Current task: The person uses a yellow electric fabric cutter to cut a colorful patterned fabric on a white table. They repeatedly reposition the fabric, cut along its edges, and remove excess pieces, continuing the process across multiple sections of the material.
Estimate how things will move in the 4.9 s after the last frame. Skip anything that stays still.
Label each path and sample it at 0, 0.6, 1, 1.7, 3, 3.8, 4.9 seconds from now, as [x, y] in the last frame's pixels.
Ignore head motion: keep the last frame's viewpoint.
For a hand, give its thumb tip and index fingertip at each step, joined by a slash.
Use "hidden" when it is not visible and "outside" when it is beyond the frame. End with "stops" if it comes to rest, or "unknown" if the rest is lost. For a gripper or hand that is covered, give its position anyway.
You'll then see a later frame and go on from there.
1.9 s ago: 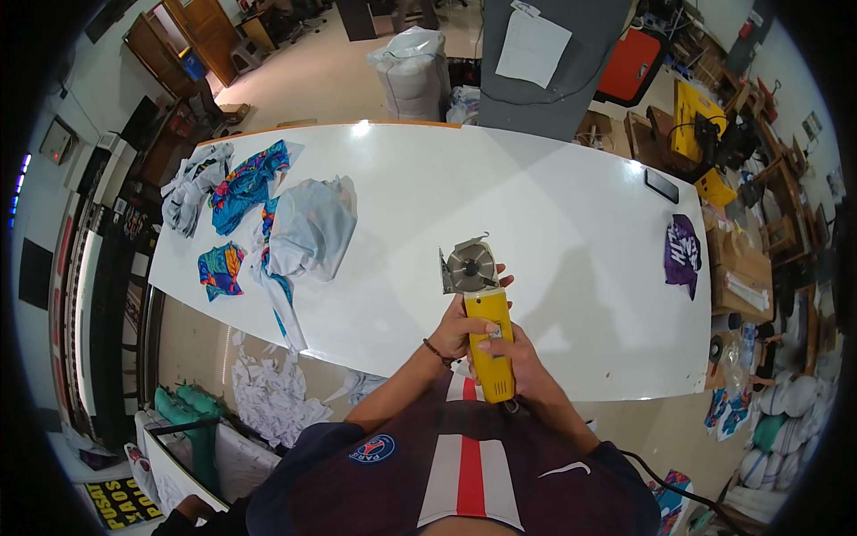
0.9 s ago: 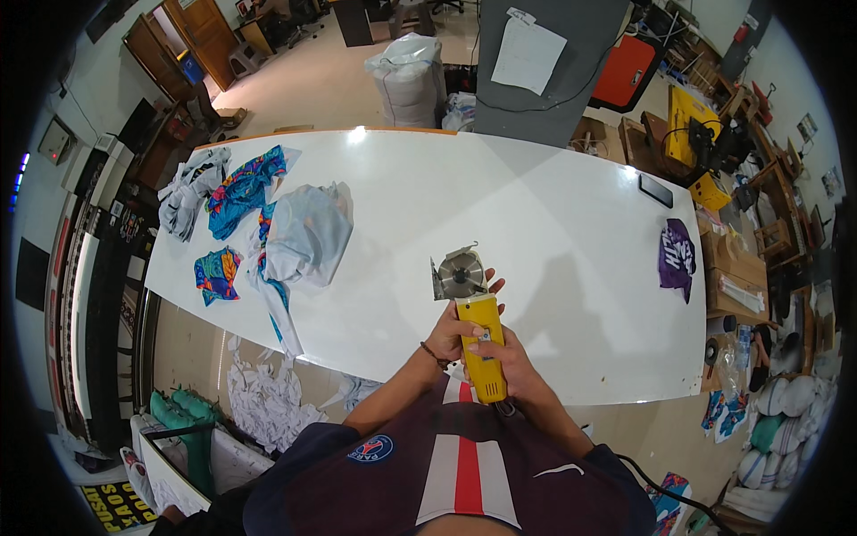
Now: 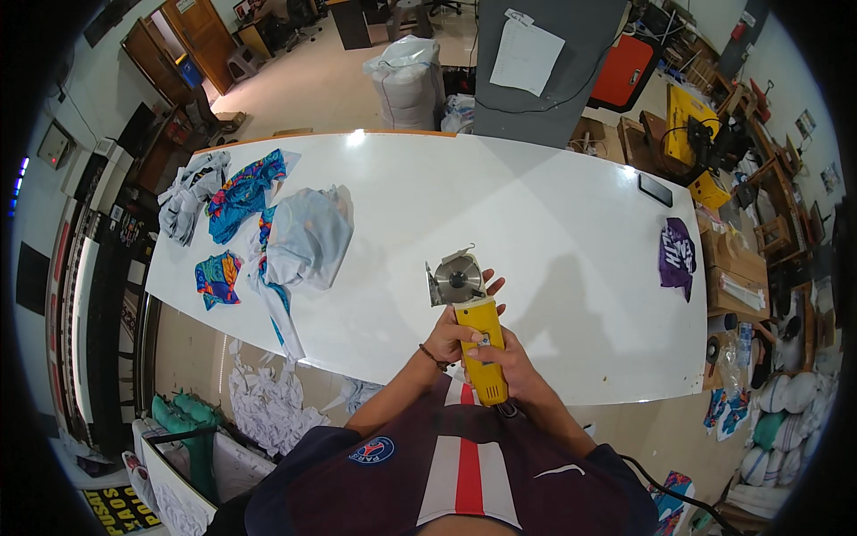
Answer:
left hand: [479, 338]/[483, 268] [482, 337]/[485, 268] [478, 340]/[481, 269] [478, 341]/[482, 270] [478, 341]/[482, 270] [478, 346]/[479, 268] [473, 355]/[474, 270]

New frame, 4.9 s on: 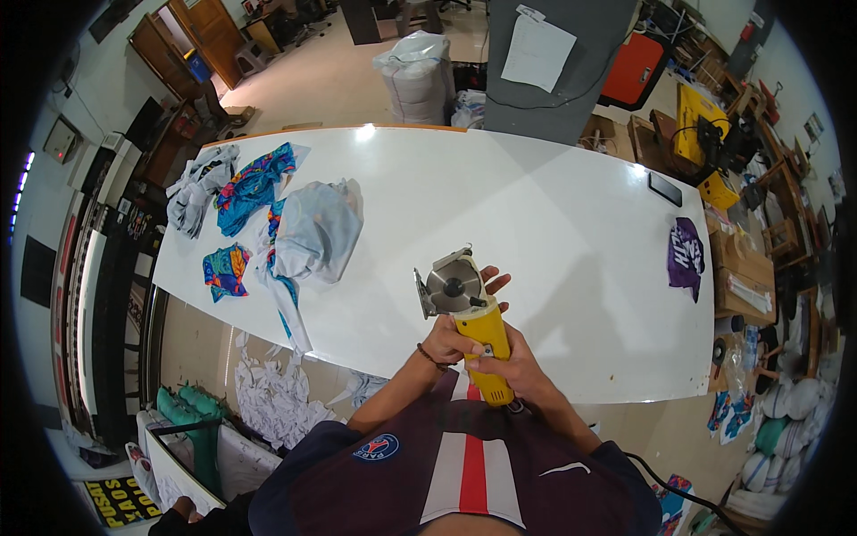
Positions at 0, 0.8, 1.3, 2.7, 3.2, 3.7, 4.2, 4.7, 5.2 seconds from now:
yellow electric fabric cutter: [478, 332] [476, 338] [478, 331] [486, 316] [466, 371] [412, 385] [427, 386] [431, 391] [432, 394]
left hand: [481, 350]/[483, 265] [481, 352]/[482, 270] [483, 347]/[483, 266] [500, 359]/[515, 291] [518, 379]/[537, 322] [471, 356]/[521, 342] [501, 392]/[522, 354] [507, 394]/[526, 363] [511, 395]/[527, 366]
right hand: [472, 360]/[469, 327] [472, 365]/[467, 333] [474, 360]/[468, 326] [486, 341]/[502, 297] [503, 342]/[537, 313] [529, 322]/[536, 320] [542, 326]/[540, 312] [546, 334]/[542, 311] [549, 337]/[545, 310]

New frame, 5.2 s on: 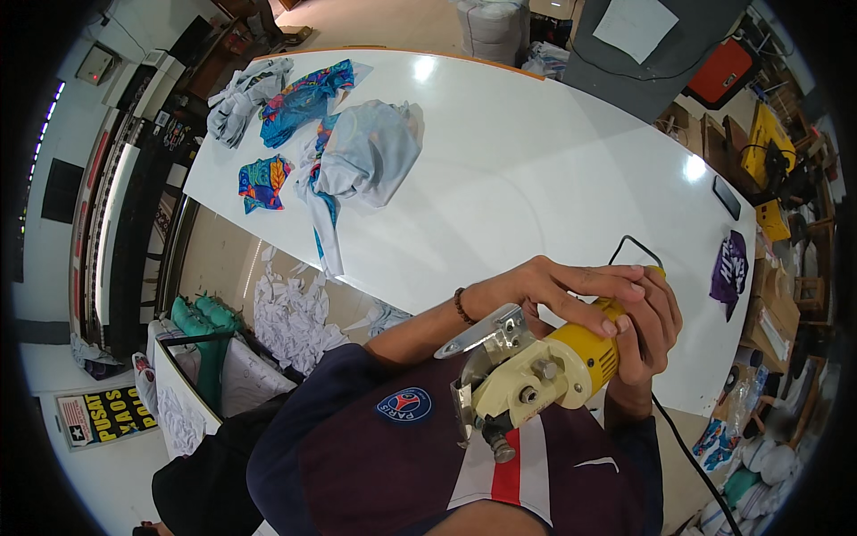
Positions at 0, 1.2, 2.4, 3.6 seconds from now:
yellow electric fabric cutter: [545, 371] [661, 296] [687, 312] [687, 312]
large teal floral fabric sheet with white border: [368, 151] [366, 150] [473, 215] [729, 139]
narrow teal floral fabric piece: [315, 177] [315, 177] [370, 179] [281, 165]
left hand: [563, 368]/[599, 343] [395, 207]/[389, 204] [563, 294]/[569, 273] [395, 126]/[380, 102]
right hand: [617, 315]/[621, 286] [668, 289]/[660, 291] [540, 272]/[558, 234] unknown

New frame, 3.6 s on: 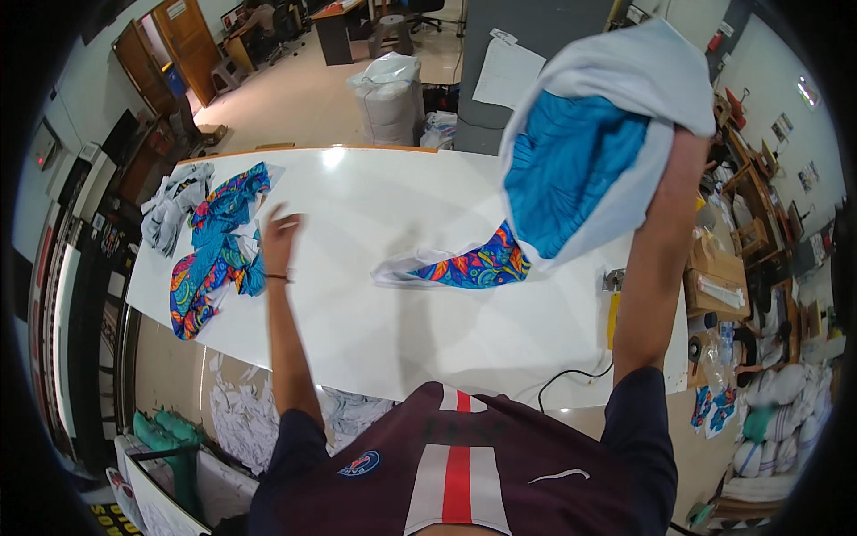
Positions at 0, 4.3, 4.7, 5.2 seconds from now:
large teal floral fabric sheet with white border: [589, 154] [426, 179] [498, 237] [518, 205]
right hand: [688, 72]/[668, 55] [469, 214]/[459, 159] [560, 156]/[525, 143] [586, 173]/[581, 116]

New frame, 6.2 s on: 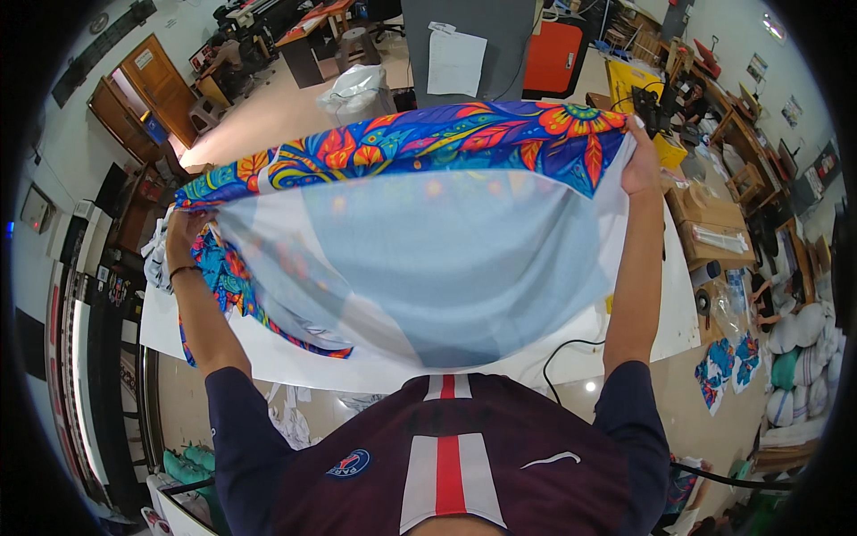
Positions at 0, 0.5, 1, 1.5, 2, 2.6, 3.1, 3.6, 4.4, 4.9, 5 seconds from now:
yellow electric fabric cutter: [609, 272] [609, 272] [609, 272] [609, 272] [609, 272] [609, 272] [609, 272] [609, 272] [598, 297] [559, 382] [555, 387]
large teal floral fabric sheet with white border: [428, 221] [396, 232] [402, 239] [404, 253] [407, 267] [408, 270] [410, 241] [413, 261] [413, 273] stops
left hand: [185, 197]/[193, 199] [133, 291]/[132, 274] [236, 325]/[231, 318] [372, 326]/[353, 311] [365, 324]/[351, 318] [363, 232]/[347, 215] [361, 222]/[341, 204] [387, 350]/[352, 321] [418, 354]/[386, 329] [412, 365]/[378, 337] [411, 365]/[378, 337]
right hand: [632, 115]/[622, 111] [634, 190]/[633, 170] [573, 263]/[581, 248] [528, 314]/[535, 299] [514, 247]/[518, 245] [508, 181]/[511, 185] [519, 205]/[529, 195] [539, 326]/[548, 321] [592, 308]/[597, 306] [548, 412]/[566, 397] [545, 418]/[562, 403]

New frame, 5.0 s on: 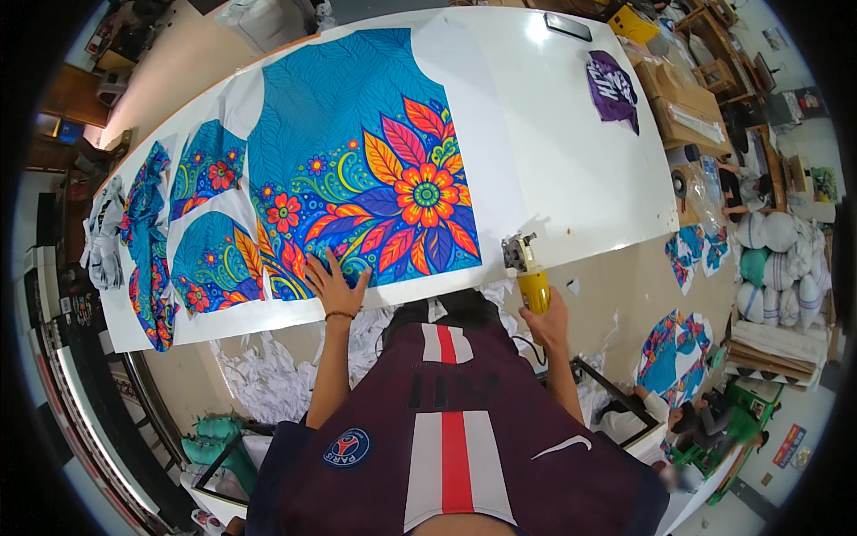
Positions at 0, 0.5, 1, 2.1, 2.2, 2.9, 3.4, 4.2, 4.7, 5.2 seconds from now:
yellow electric fabric cutter: [530, 277] [504, 308] [503, 298] [485, 150] [484, 146] [469, 80] [512, 196] [509, 205] [503, 182] [499, 174]
large teal floral fabric sheet with white border: [351, 172] [351, 178] [351, 177] [343, 178] [343, 178] [341, 168] [357, 199] [349, 201] stops
left hand: [368, 271]/[325, 249] [350, 273]/[322, 252] [351, 273]/[326, 251] [353, 278]/[329, 259] [353, 278]/[329, 259] [407, 239]/[366, 202] [386, 333]/[382, 312] [328, 218]/[287, 203] [375, 253]/[342, 220] [372, 248]/[342, 219]
right hand: [522, 311]/[539, 293] [495, 333]/[521, 316] [497, 320]/[522, 307] [482, 177]/[506, 163] [481, 171]/[505, 156] [466, 100]/[488, 89] [512, 225]/[531, 210] [518, 238]/[532, 216] [518, 210]/[526, 185] [515, 203]/[521, 175]

